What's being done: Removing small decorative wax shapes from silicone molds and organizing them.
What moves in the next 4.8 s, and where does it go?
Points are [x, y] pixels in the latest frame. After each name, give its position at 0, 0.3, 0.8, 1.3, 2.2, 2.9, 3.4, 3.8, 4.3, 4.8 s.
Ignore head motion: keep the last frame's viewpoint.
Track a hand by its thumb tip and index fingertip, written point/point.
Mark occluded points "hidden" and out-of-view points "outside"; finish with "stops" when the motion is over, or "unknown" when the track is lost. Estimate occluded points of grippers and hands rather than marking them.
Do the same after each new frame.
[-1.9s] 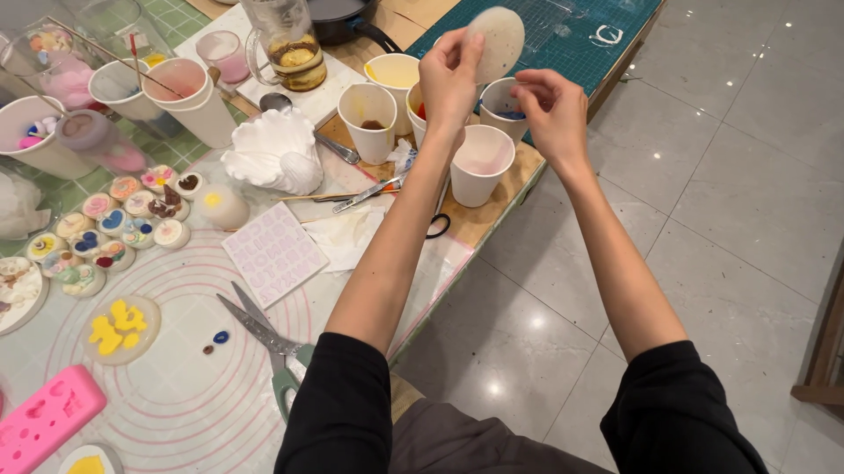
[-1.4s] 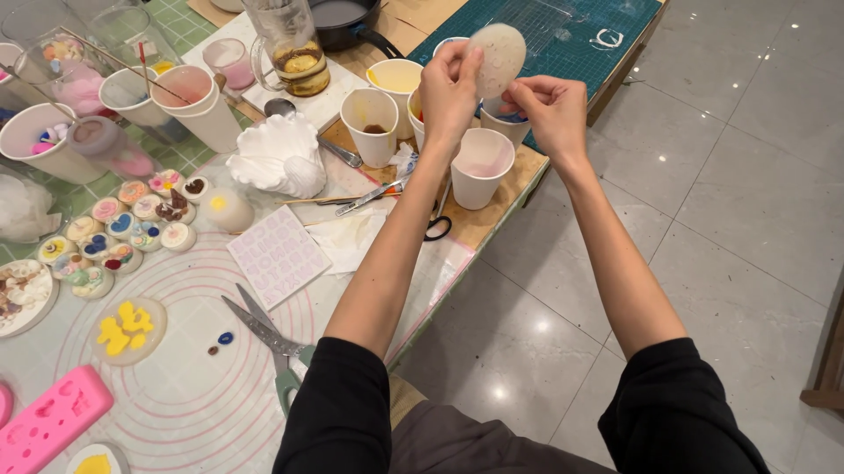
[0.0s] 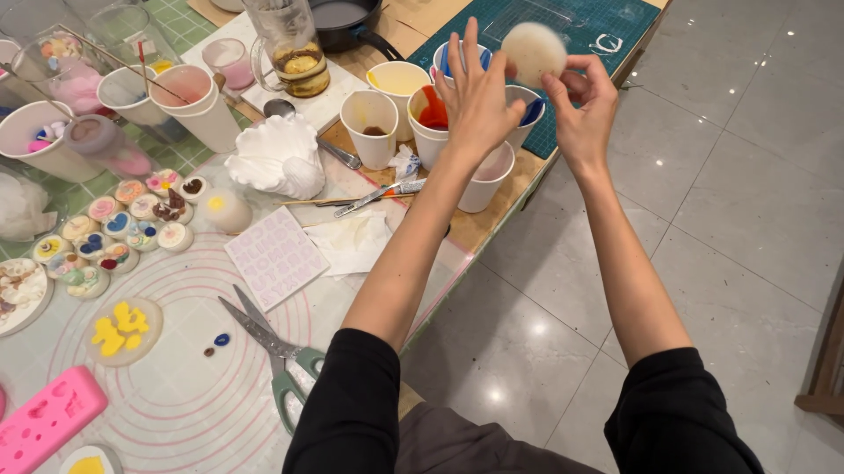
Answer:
translucent empty round silicone mold: [533, 55] [534, 54] [554, 46] [555, 56] [507, 81] [390, 204] [114, 299] outside outside outside
left hand: [515, 101]/[507, 86] [510, 92]/[502, 81] [527, 77]/[525, 59] [530, 70]/[526, 67] [492, 69]/[493, 40] [329, 192]/[345, 197] [89, 305]/[78, 290] outside outside outside
right hand: [546, 72]/[557, 66] [547, 73]/[558, 68] [560, 72]/[560, 64] [558, 80]/[555, 67] [531, 91]/[522, 80] [411, 198]/[403, 188] [243, 302]/[229, 297] [168, 390]/[166, 390] [199, 357]/[202, 355] [190, 342]/[179, 336]

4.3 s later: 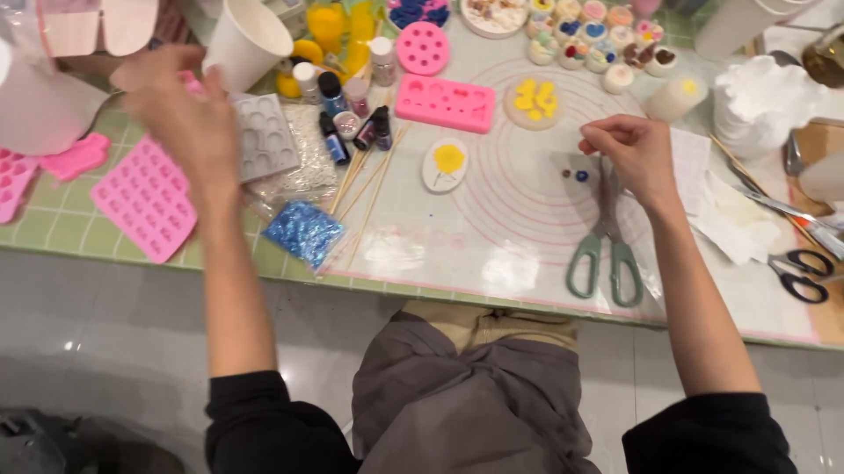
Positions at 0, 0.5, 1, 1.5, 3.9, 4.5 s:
white oval sunflower mold: [446, 165] [446, 165] [504, 101] [652, 82] [632, 77] [609, 71]
yellow wax sunflower: [448, 158] [448, 158] [500, 102] [656, 76] [635, 76] [606, 74]
left hand: [218, 76]/[203, 59] [465, 188]/[448, 137] [519, 129]/[503, 70] [562, 170]/[572, 154] unknown
right hand: [589, 129]/[584, 130] [588, 115]/[584, 104] [601, 103]/[572, 100] [687, 86]/[648, 77] [664, 89]/[634, 78] [624, 88]/[606, 74]

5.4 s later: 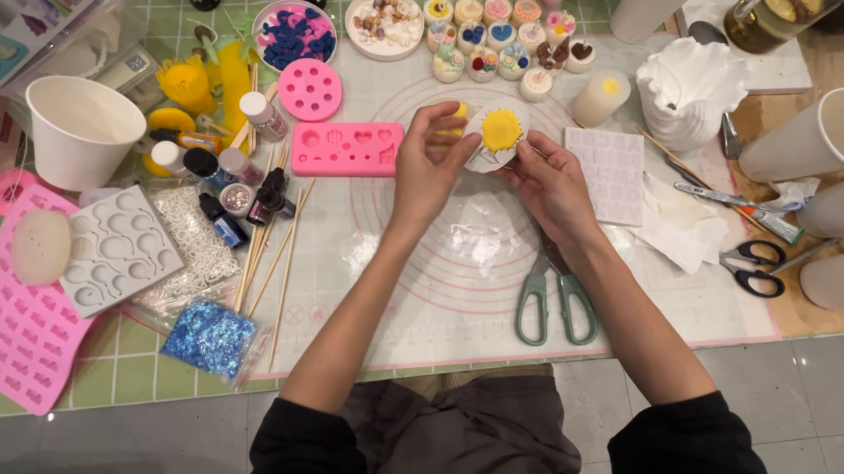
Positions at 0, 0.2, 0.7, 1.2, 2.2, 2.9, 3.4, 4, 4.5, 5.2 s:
white oval sunflower mold: [493, 138] [491, 144] [493, 155] [493, 161] [477, 177] [481, 184] [457, 146] [437, 129] [436, 151] [375, 238]
yellow wax sunflower: [501, 129] [498, 138] [504, 151] [503, 155] [491, 173] [498, 178] [478, 175] [492, 170] [503, 165] [509, 160]
left hand: [479, 140]/[461, 107] [474, 142]/[465, 115] [475, 149]/[468, 121] [470, 151]/[471, 127] [469, 146]/[481, 159] [470, 152]/[486, 157] [473, 143]/[458, 139] [421, 108]/[430, 100] [438, 130]/[430, 104] [434, 162]/[432, 155]
right hand: [525, 142]/[504, 131] [533, 136]/[506, 132] [538, 132]/[506, 138] [539, 136]/[507, 141] [527, 149]/[504, 159] [521, 152]/[494, 161] [527, 138]/[472, 153] [536, 132]/[484, 141] [554, 126]/[497, 131] [534, 143]/[511, 120]

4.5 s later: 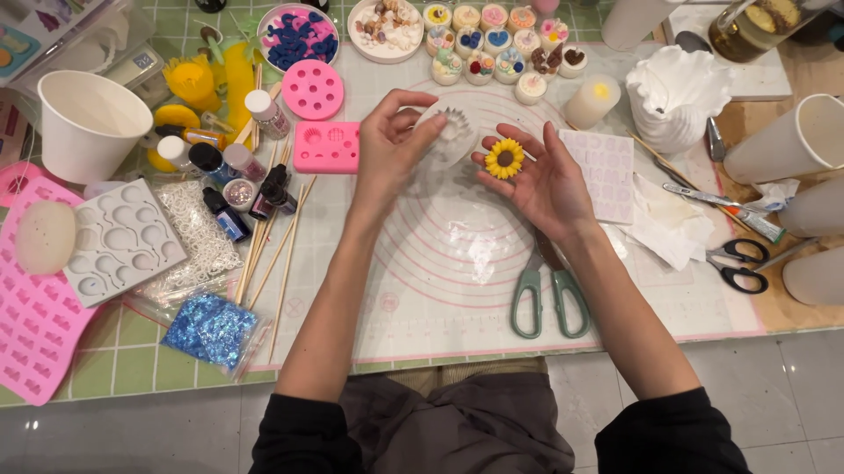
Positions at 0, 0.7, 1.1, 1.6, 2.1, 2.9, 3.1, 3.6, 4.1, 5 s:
white oval sunflower mold: [446, 133] [380, 207] stops
yellow wax sunflower: [504, 158] [510, 153] [493, 156] [478, 164] [435, 105] [418, 96] stops
translucent mold with yellow wax shapes: [451, 123] [451, 123] [451, 123] [451, 123] [451, 123] [451, 123] [451, 123] [472, 123] [497, 146] [482, 165]
left hand: [442, 125]/[434, 100] [436, 156]/[435, 150] [488, 160]/[488, 157] [472, 145]/[473, 154] [423, 88]/[427, 93] [412, 79]/[397, 82] [409, 78]/[398, 66] [481, 157]/[475, 80] [502, 184]/[505, 102] [455, 140]/[464, 135]
right hand: [552, 125]/[497, 129] [533, 139]/[512, 117] [526, 144]/[497, 125] [503, 154]/[480, 152] [536, 134]/[498, 141] [553, 128]/[517, 133] [557, 126]/[520, 132] [561, 127]/[528, 130] [539, 131]/[505, 139] [521, 146]/[494, 152]

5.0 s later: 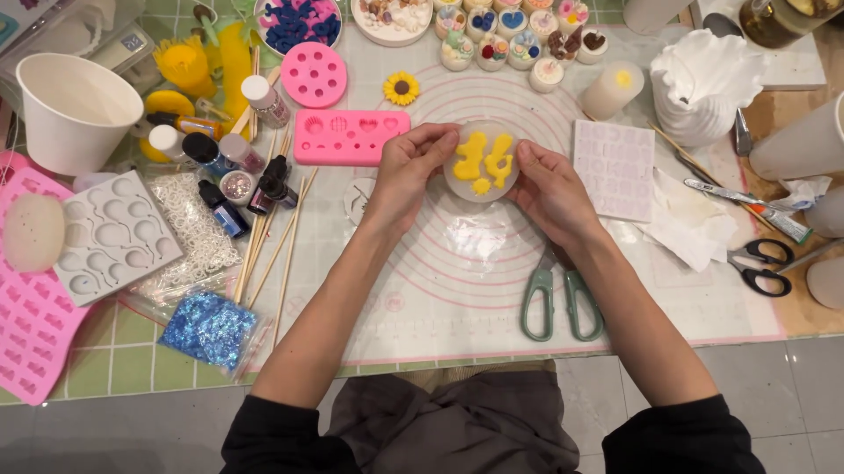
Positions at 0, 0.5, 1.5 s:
left hand: [452, 136]/[462, 130] [453, 139]/[455, 129] [478, 158]/[468, 123]

